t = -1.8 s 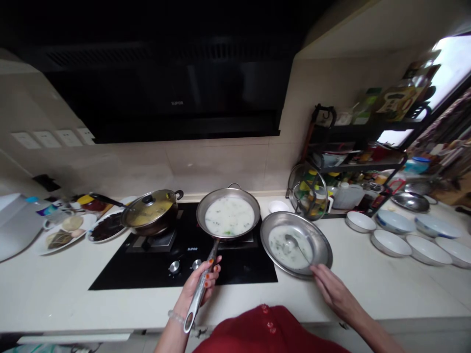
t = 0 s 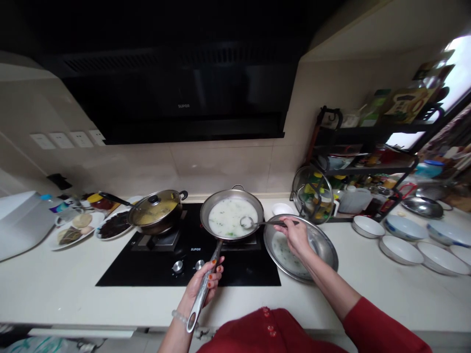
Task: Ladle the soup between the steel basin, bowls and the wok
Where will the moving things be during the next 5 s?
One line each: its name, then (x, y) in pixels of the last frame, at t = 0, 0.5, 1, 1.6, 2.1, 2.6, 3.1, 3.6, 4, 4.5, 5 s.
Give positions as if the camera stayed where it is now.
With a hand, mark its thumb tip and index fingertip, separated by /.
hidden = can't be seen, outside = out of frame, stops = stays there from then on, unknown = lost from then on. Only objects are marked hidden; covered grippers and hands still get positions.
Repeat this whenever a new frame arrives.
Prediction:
steel ladle with dark handle: (265, 223) (267, 223) (305, 240) (316, 243) (264, 222) (260, 224) (262, 224) (277, 223) (312, 244) (314, 240) (257, 223)
right hand: (283, 218)/(283, 218) (290, 219)/(289, 221) (326, 243)/(325, 243) (339, 252)/(338, 252) (277, 223)/(273, 223) (277, 221)/(277, 221) (282, 221)/(281, 222) (299, 224)/(302, 225) (330, 252)/(328, 250) (336, 250)/(334, 248) (270, 224)/(267, 223)

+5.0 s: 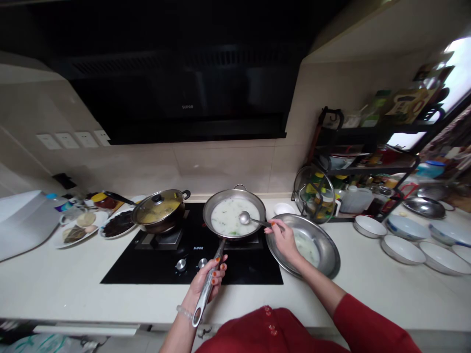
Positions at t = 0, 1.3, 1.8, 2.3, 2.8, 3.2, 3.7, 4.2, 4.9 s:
steel ladle with dark handle: (260, 222) (264, 224) (310, 236) (318, 241) (264, 225) (257, 227) (263, 225) stops
right hand: (272, 223)/(269, 222) (284, 221)/(286, 223) (333, 240)/(333, 241) (335, 256)/(329, 251) (279, 224)/(276, 225) (270, 222)/(268, 223) (280, 221)/(281, 222) (280, 221)/(279, 222) (283, 221)/(283, 222)

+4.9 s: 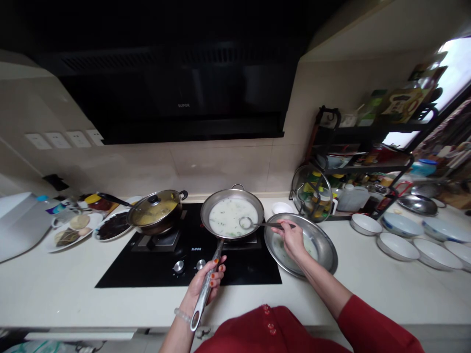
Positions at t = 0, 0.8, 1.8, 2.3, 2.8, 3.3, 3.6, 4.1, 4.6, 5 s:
steel ladle with dark handle: (263, 224) (312, 236) (257, 224) (257, 224) (261, 226) (306, 230) (311, 243) (285, 223) (257, 228) (261, 225)
right hand: (281, 220)/(281, 222) (333, 241)/(331, 240) (268, 225)/(264, 225) (273, 220)/(272, 221) (279, 222)/(279, 223) (326, 231)/(326, 232) (321, 264)/(317, 258) (307, 226)/(305, 227) (271, 222)/(269, 223) (278, 222)/(278, 222)

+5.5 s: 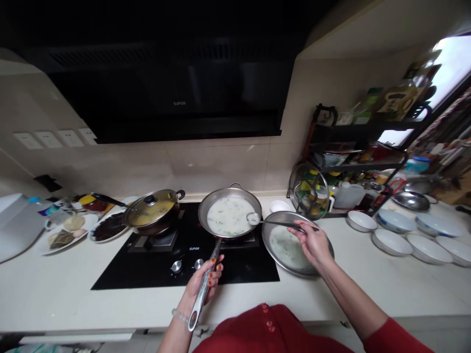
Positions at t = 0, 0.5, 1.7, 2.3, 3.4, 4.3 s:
steel ladle with dark handle: (278, 223) (311, 251) (246, 215) (227, 214) (226, 223) (232, 222)
left hand: (213, 260)/(221, 257) (200, 257)/(200, 254) (257, 235)/(255, 229) (228, 226)/(227, 225) (222, 231)/(221, 228) (226, 231)/(228, 228)
right hand: (299, 223)/(300, 223) (325, 266)/(318, 262) (256, 250)/(249, 235) (280, 278)/(277, 263) (301, 276)/(306, 279) (301, 276)/(305, 279)

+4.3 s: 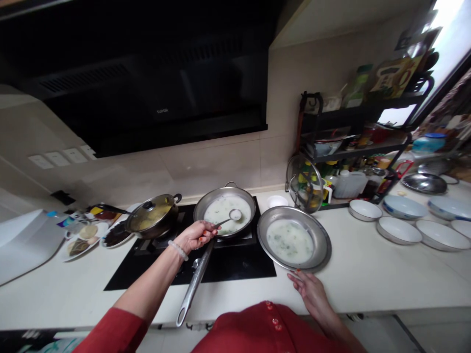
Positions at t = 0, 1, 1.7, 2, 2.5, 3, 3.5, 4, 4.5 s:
steel ladle with dark handle: (222, 222) hidden (226, 219) (227, 224) (223, 222) (223, 223) (225, 222) (252, 226) (267, 234)

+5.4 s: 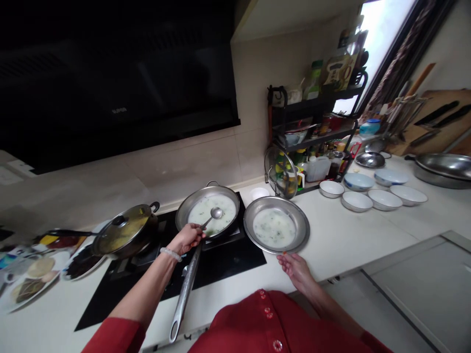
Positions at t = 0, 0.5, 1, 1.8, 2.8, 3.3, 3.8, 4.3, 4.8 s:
steel ladle with dark handle: (207, 222) (210, 224) (209, 221) (239, 221) (213, 216) (206, 226) (203, 224) (205, 224) (210, 220)
left hand: (207, 231)/(206, 229) (205, 231)/(207, 227) (202, 230)/(207, 223) (231, 232)/(235, 229) (210, 228)/(211, 224) (204, 234)/(203, 233) (198, 232)/(198, 228) (198, 232)/(201, 225) (203, 228)/(207, 223)

